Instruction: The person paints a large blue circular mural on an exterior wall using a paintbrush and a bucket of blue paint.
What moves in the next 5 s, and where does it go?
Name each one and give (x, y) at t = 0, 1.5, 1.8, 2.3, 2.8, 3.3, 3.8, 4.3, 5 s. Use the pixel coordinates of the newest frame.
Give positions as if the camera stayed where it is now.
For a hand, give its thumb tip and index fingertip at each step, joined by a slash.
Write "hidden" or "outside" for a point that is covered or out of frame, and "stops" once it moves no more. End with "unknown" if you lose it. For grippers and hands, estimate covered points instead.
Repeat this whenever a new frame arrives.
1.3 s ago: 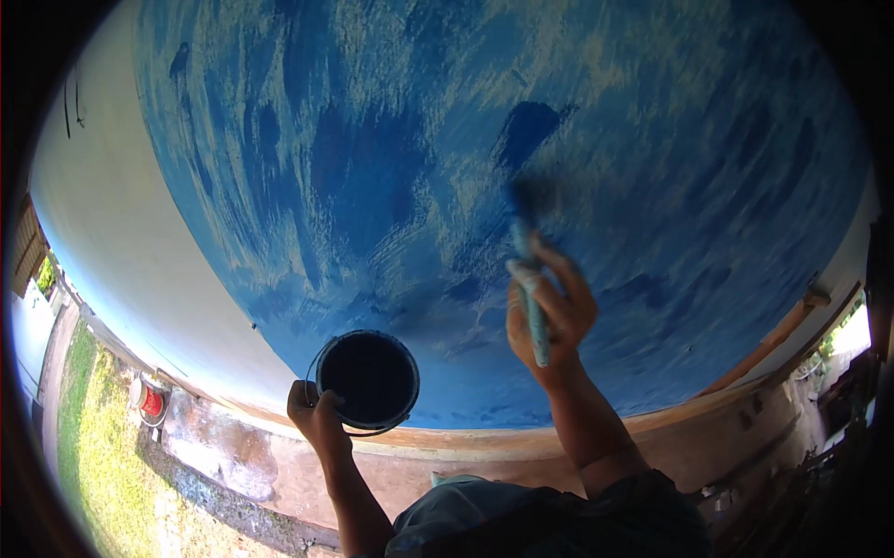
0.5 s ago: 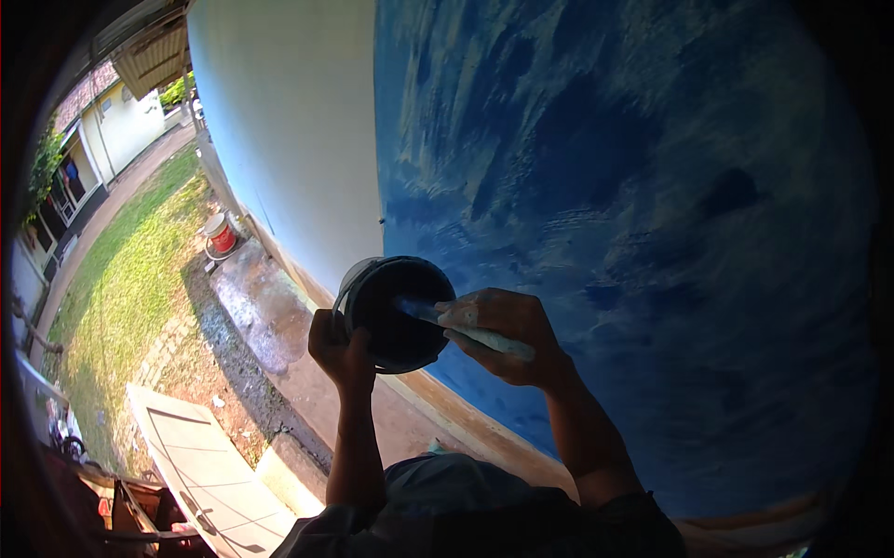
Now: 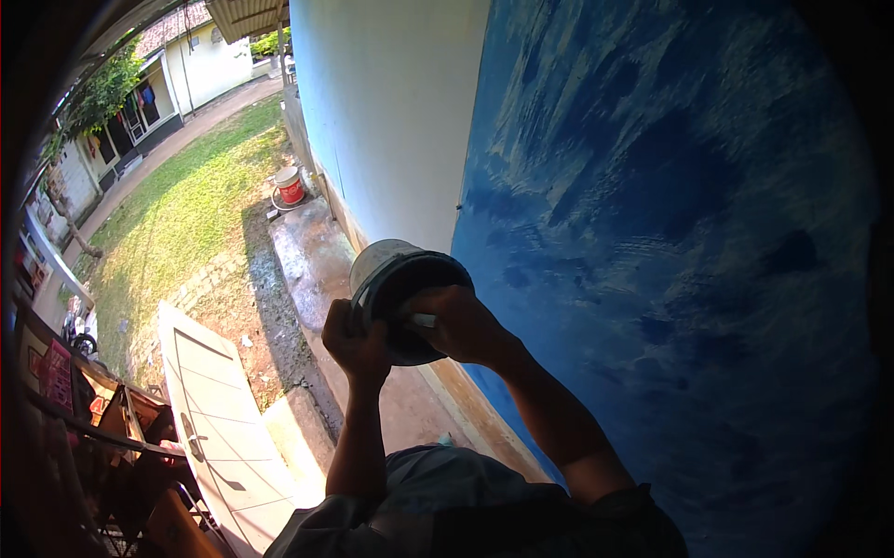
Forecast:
white paint bucket with wire handle: (405, 299) (477, 276) (579, 241) (752, 222) (737, 209) (699, 202) (666, 169) (676, 151) (758, 217)
paintbrush with light blue handle: (419, 321) (597, 237) (729, 263) hidden hidden hidden (863, 202) hidden hidden
left hand: (376, 326)/(356, 328) (425, 250)/(403, 247) (528, 186)/(523, 167) (731, 124)/(734, 112) (722, 122)/(726, 108) (682, 116)/(682, 102) (636, 99)/(640, 82) (653, 82)/(652, 61) (761, 133)/(761, 118)
right hand: (415, 326)/(403, 313) (591, 236)/(598, 222) (701, 284)/(717, 260) unknown

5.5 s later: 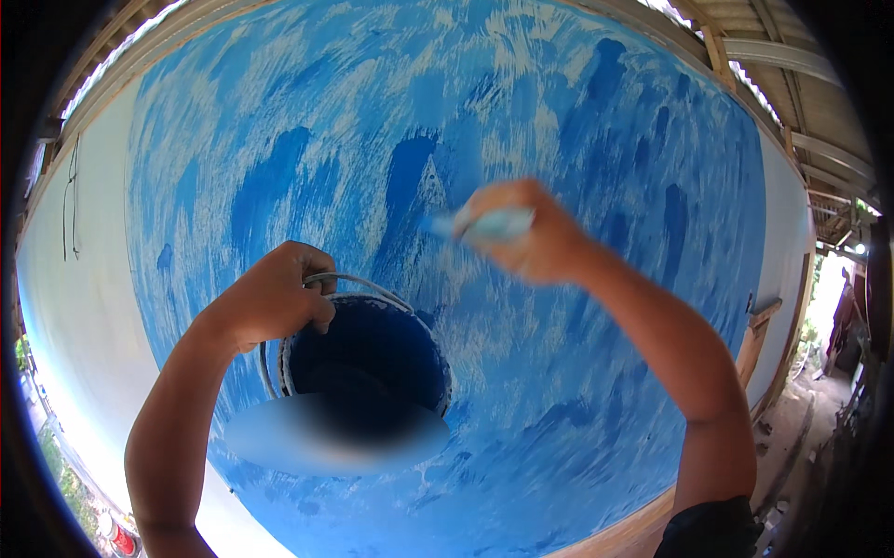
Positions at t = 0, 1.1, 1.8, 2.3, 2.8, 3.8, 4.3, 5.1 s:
white paint bucket with wire handle: (366, 370) (367, 425) (355, 445) (379, 477) (450, 504) (596, 482) (586, 487) (601, 492)
paintbrush with light blue handle: (475, 223) (470, 304) (469, 294) (541, 317) (513, 436) (601, 495) (632, 479) (618, 500)
left hand: (322, 321)/(318, 310) (325, 384)/(319, 369) (315, 403)/(307, 389) (341, 439)/(331, 426) (415, 481)/(406, 469) (567, 480)/(567, 472) (559, 472)/(556, 466) (582, 490)/(585, 479)
right hand: (475, 242)/(461, 233) (469, 318)/(462, 307) (464, 315)/(458, 305) (529, 340)/(519, 331) (511, 443)/(504, 435) (595, 506)/(596, 493) (622, 486)/(627, 476) (599, 496)/(601, 493)

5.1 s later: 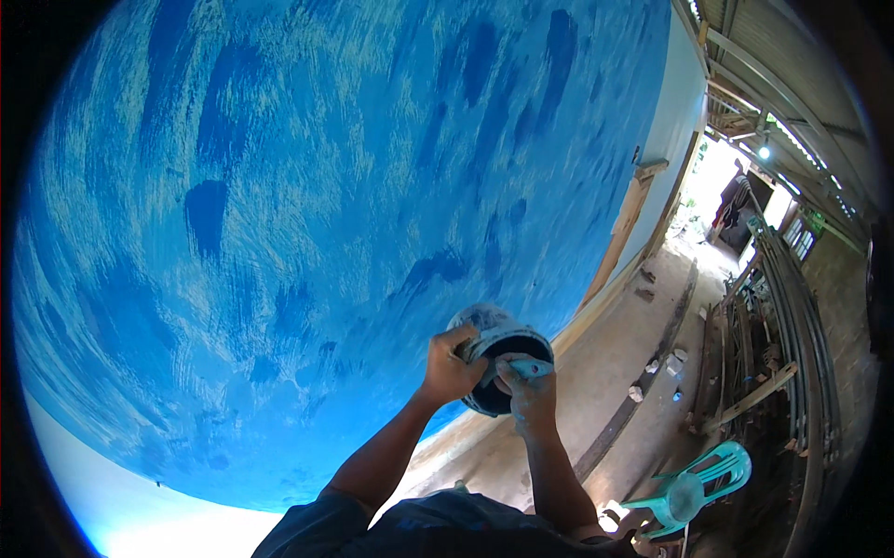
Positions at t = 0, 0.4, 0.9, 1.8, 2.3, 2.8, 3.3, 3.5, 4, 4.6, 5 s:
white paint bucket with wire handle: (500, 359) (496, 368) (476, 362) (301, 271) (219, 256) (173, 290) (163, 230) (146, 222) (166, 152) (179, 123) (176, 122)
paintbrush with light blue handle: (522, 367) (542, 357) (549, 336) outside (324, 12) (268, 64) outside outside hidden hidden hidden
left hand: (478, 358)/(477, 345) (467, 353)/(460, 347) (440, 342)/(430, 337) (253, 183)/(249, 160) (154, 176)/(166, 139) (117, 207)/(139, 159) (117, 146)/(138, 99) (112, 129)/(130, 87) (154, 56)/(173, 19) (179, 16)/outside (168, 23)/outside
right hand: (499, 365)/(500, 360) (553, 352)/(555, 347) (568, 347)/(576, 330) outside (333, 13)/outside (295, 54)/(268, 42) outside outside unknown

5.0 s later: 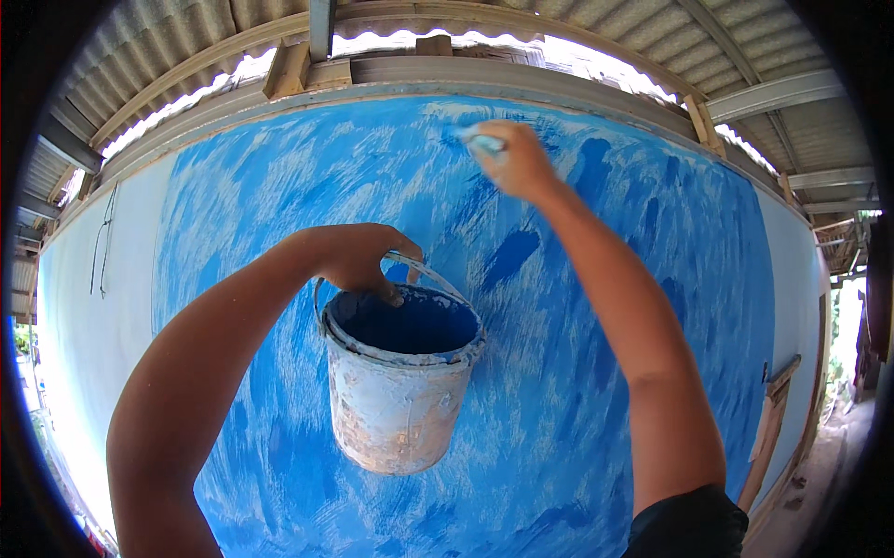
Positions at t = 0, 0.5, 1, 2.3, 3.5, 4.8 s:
white paint bucket with wire handle: (401, 375) (401, 377) (426, 373) (403, 384) (356, 419) (279, 413)
paintbrush with light blue handle: (475, 138) (488, 212) (568, 189) (594, 158) (544, 282) (381, 249)
left hand: (400, 308)/(416, 273) (401, 306)/(412, 273) (420, 306)/(438, 280) (399, 312)/(421, 286) (347, 354)/(369, 330) (269, 348)/(292, 324)
right hand: (477, 148)/(471, 137) (505, 218)/(495, 209) (565, 205)/(561, 196) (589, 174)/(583, 170) (536, 294)/(532, 279) (389, 259)/(382, 250)

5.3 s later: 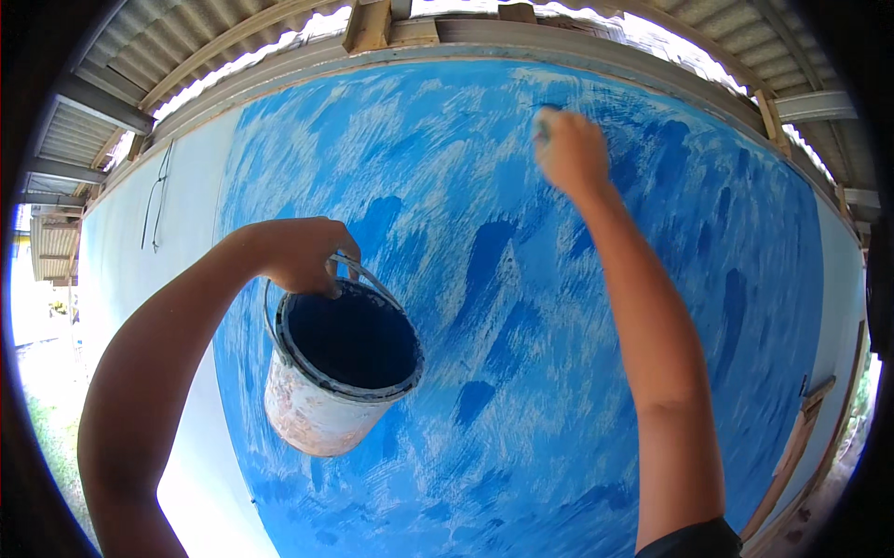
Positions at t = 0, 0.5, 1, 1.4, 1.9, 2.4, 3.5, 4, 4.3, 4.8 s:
white paint bucket with wire handle: (342, 367) (326, 381) (301, 389) (296, 460) (282, 477) (272, 490) (270, 478) (261, 474) (262, 470) (269, 464)
paintbrush with light blue handle: (545, 126) (476, 142) (401, 217) (368, 422) (308, 486) (279, 459) (299, 409) (287, 467) (303, 478) (300, 441)
left hand: (338, 296)/(357, 274) (319, 317)/(335, 292) (279, 324)/(289, 305) (259, 414)/(261, 395) (247, 442)/(256, 421) (231, 452)/(235, 431) (226, 438)/(227, 426) (226, 428)/(227, 415) (228, 429)/(231, 416) (236, 418)/(239, 405)
right hand: (536, 143)/(535, 131) (475, 145)/(473, 145) (409, 215)/(406, 214) (360, 436)/(347, 422) (306, 493)/(296, 486) (276, 487)/(268, 479) (291, 424)/(290, 417) (291, 477)/(281, 466) (310, 485)/(297, 480) (304, 459)/(275, 430)

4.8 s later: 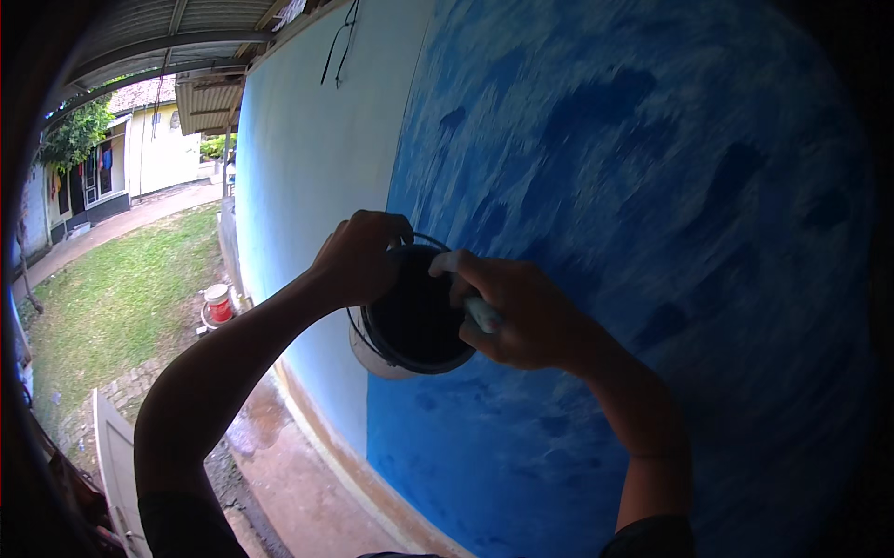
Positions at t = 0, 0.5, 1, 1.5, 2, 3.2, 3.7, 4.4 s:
white paint bucket with wire handle: (413, 312) (461, 268) (472, 274) (477, 274) (460, 282) (453, 298) (435, 307) (433, 338)
paintbrush with light blue handle: (468, 297) (605, 169) (633, 150) (753, 72) (702, 93) (732, 114) (592, 278) (549, 295)
left hand: (397, 253)/(405, 240) (454, 206)/(462, 192) (473, 203)/(487, 192) (473, 206)/(492, 196) (449, 212)/(468, 200) (447, 231)/(463, 215) (429, 243)/(443, 230) (424, 278)/(419, 266)
right hand: (463, 319)/(444, 276) (610, 175)/(605, 164) (635, 155)/(626, 148) (756, 52)/(758, 54) (686, 105)/(684, 88) (718, 137)/(717, 121) (594, 285)/(590, 270) (549, 316)/(542, 287)

